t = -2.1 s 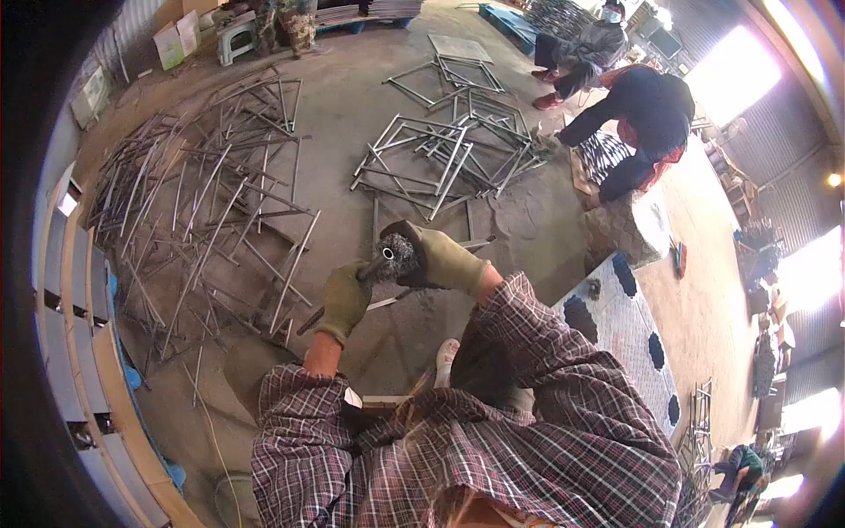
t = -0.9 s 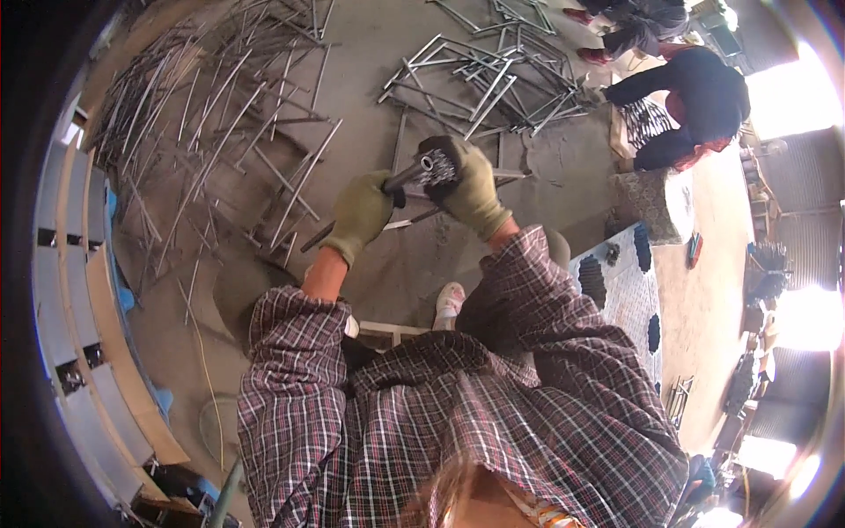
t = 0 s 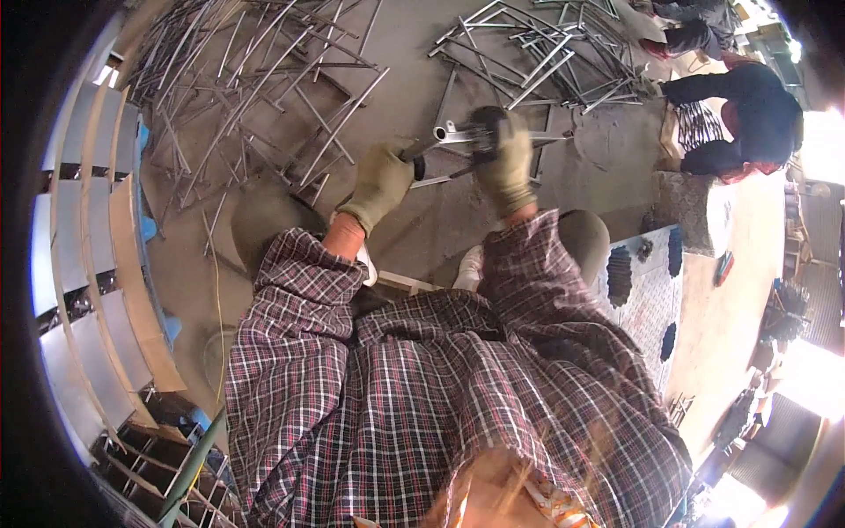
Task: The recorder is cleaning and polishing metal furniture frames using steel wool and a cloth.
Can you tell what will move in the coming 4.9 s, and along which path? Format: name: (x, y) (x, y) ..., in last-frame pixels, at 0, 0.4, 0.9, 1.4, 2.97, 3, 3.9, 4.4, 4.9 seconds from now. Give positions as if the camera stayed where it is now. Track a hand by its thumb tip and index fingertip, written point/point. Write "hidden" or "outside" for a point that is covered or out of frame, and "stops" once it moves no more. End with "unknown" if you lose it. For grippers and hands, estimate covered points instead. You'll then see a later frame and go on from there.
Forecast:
tubular metal frame: (456, 145) (464, 142) (457, 136) (465, 130) (468, 137) (474, 140) (491, 67) (494, 175) (462, 176)
steel wool pad: (481, 140) (485, 134) (537, 130) (512, 125) (516, 135) (501, 135) (717, 32) (632, 97) (731, 50)
left hand: (411, 154)/(410, 154) (410, 150)/(415, 150) (386, 142)/(389, 145) (387, 142)/(387, 147) (405, 144)/(413, 150) (411, 143)/(418, 148) (344, 102)/(361, 133) (316, 225)/(331, 177) (431, 88)/(421, 50)
right hand: (484, 136)/(486, 117) (488, 138)/(499, 117) (530, 133)/(531, 117) (511, 130)/(510, 113) (510, 140)/(513, 114) (501, 142)/(504, 114) (718, 50)/(729, 11) (642, 105)/(629, 52) (721, 69)/(707, 26)

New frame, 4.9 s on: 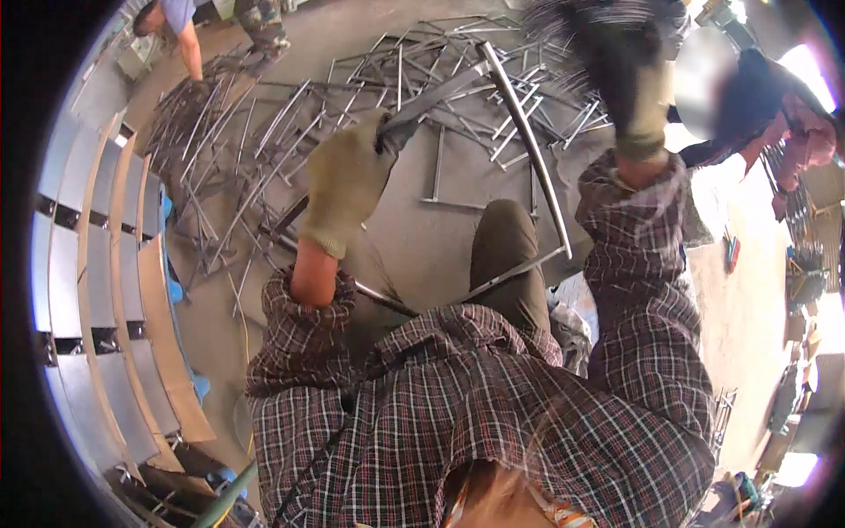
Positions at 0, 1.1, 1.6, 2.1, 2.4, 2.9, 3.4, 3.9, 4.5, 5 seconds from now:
tubular metal frame: (429, 205) (434, 197) (442, 209) (446, 209) (435, 202) (426, 196) (439, 206) (434, 216) stops
steel wool pad: (581, 33) (522, 71) (519, 115) (525, 160) (525, 198) (512, 180) (505, 148) (588, 235) (575, 239) (552, 247)
left hand: (393, 144)/(382, 119) (431, 147)/(398, 146) (420, 148)/(394, 137) (418, 155)/(399, 138) (418, 143)/(389, 139) (387, 157)/(373, 140) (392, 151)/(377, 126) (338, 161)/(328, 142) (334, 169)/(324, 151) (331, 170)/(325, 150)
right hand: (578, 52)/(559, 26) (497, 78)/(536, 46) (510, 117)/(540, 81) (525, 160)/(540, 124) (518, 190)/(537, 177) (506, 179)/(532, 139) (514, 147)/(538, 110) (601, 232)/(598, 221) (585, 240)/(590, 228) (538, 249)/(538, 233)

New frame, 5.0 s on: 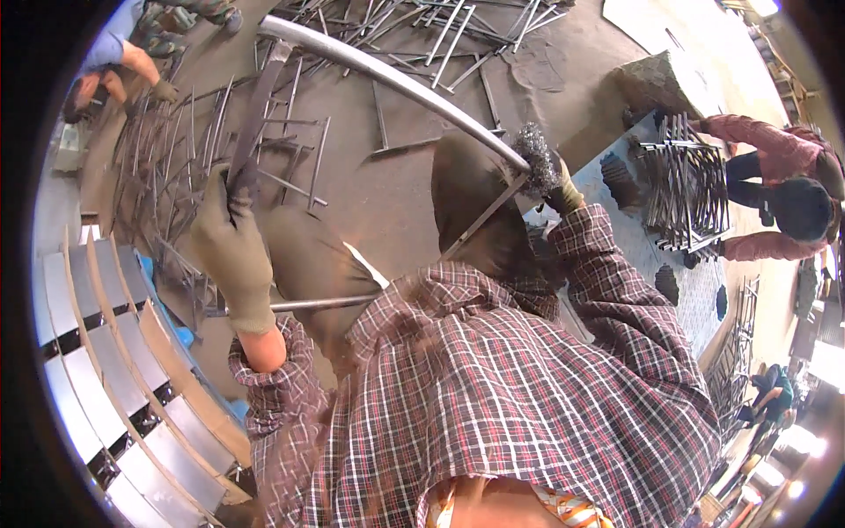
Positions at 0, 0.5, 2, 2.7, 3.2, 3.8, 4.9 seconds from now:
tubular metal frame: (370, 178) (347, 183) (502, 12) (407, 111) (421, 101) (430, 114) (424, 101)
steel wool pad: (536, 158) (514, 142) hidden outside outside (358, 34) outside
left hand: (236, 179)/(225, 161) (229, 181)/(206, 169) (390, 260)/(399, 223) (287, 169)/(315, 178) (316, 142)/(336, 158) (342, 133)/(350, 162) (306, 149)/(311, 154)
right hand: (520, 165)/(516, 146) (505, 148)/(512, 123) unknown

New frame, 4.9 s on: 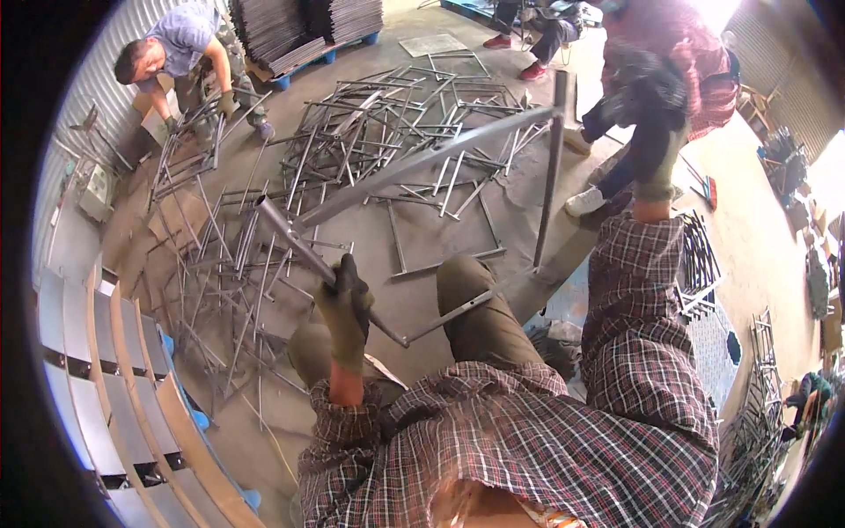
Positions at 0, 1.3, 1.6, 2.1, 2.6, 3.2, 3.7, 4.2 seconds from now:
tubular metal frame: (433, 231) (408, 262) (406, 250) (422, 245) (406, 241) (418, 258) (426, 248) (434, 241)
steel wool pad: (636, 86) (510, 86) (480, 86) (585, 65) (498, 185) (501, 157) (496, 155) (490, 153)
left hand: (346, 266)/(350, 270) (289, 279)/(228, 275) (393, 207)/(361, 202) (391, 207)/(363, 204) (383, 195)/(354, 202) (380, 196)/(353, 194) (360, 212)/(341, 200) (368, 210)/(344, 201)
right hand: (632, 101)/(630, 77) (527, 65)/(515, 53) (487, 86)/(503, 59) (592, 73)/(579, 55) (489, 189)/(506, 165) (506, 178)/(507, 162) (475, 167)/(489, 136) (483, 169)/(486, 133)

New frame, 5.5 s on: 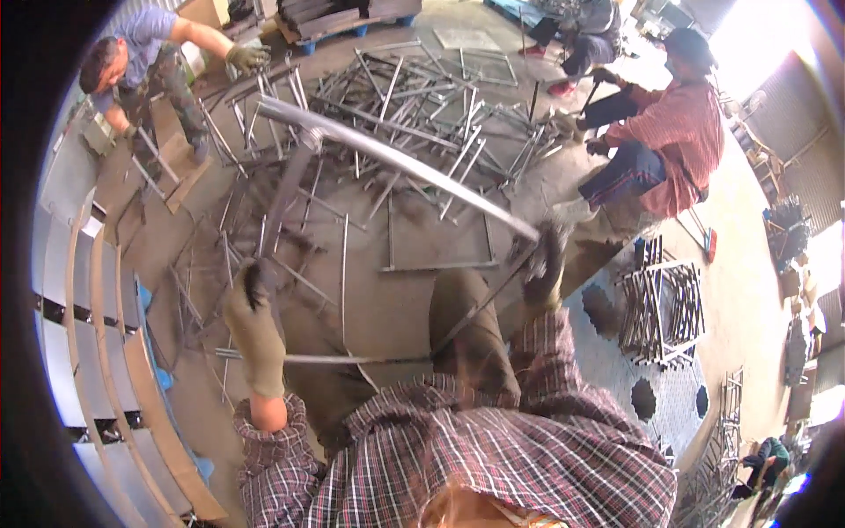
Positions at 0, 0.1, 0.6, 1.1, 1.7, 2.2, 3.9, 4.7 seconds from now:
tubular metal frame: (389, 251) (369, 251) (381, 247) (378, 272) (358, 299) (370, 275) (438, 281) (427, 274)
steel wool pad: (531, 251) (555, 218) (596, 153) (566, 197) (560, 188) (574, 190) (504, 300) (595, 304)
left hand: (257, 277)/(256, 262) (238, 294)/(231, 276) (262, 353)/(239, 321) (413, 221)/(394, 205) (394, 238)/(387, 235) (396, 224)/(386, 220) (445, 232)/(430, 217) (365, 202)/(346, 163)
right hand: (547, 240)/(542, 226) (556, 208)/(553, 190) (584, 150)/(580, 134) (560, 192)/(575, 167) (548, 183)/(559, 158) (611, 177)/(602, 160) (508, 284)/(526, 270) (599, 306)/(600, 299)

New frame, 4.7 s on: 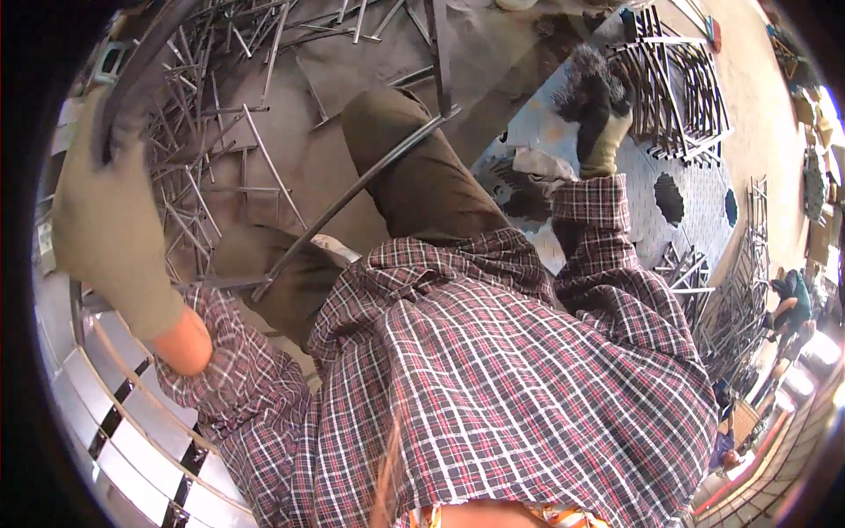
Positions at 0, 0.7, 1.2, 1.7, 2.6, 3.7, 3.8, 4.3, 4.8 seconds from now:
tubular metal frame: (284, 119) (222, 65) (146, 236) (159, 232) (180, 241) (193, 192) (193, 184) (243, 107) (191, 187)
grey cloth rag: (541, 165) (536, 172) outside (173, 15) (113, 398) (153, 92) outside (58, 283) outside
right hand: (591, 83)/(590, 74) (553, 190)/(563, 172) unknown

